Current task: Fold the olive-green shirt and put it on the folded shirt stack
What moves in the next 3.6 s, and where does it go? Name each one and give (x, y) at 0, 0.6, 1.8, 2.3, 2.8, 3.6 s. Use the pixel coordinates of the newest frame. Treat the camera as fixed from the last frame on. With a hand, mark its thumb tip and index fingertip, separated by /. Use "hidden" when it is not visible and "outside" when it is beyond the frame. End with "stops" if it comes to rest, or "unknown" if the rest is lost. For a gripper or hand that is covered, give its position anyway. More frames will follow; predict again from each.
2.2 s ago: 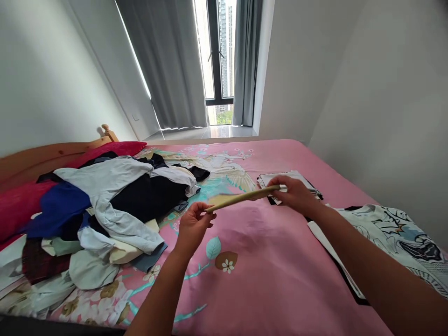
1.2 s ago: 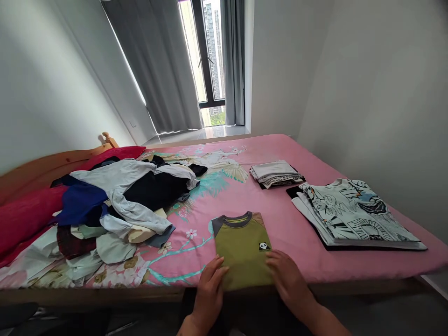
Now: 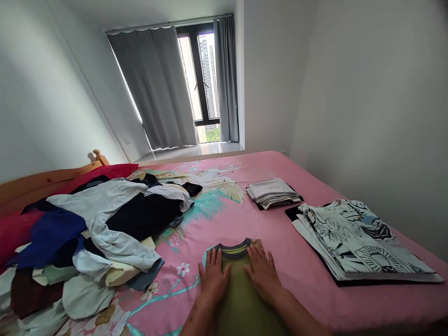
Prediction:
olive-green panda shirt: (238, 291) (238, 291) (252, 313) (250, 310) (248, 306) (247, 302)
left hand: (225, 266)/(218, 251) outside outside outside outside outside
right hand: (250, 264)/(252, 248) outside outside (289, 334)/outside outside (293, 332)/outside

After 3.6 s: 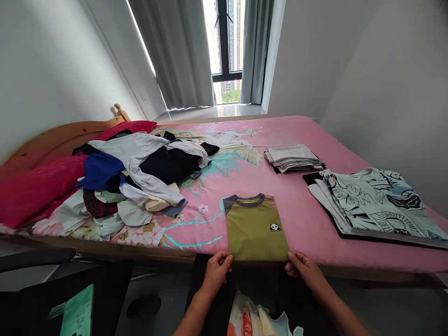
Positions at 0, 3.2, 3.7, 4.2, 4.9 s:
left hand: (230, 256)/(231, 259) (229, 211)/(231, 218) (231, 213)/(230, 219) (236, 219)/(231, 225) (239, 229)/(240, 223)

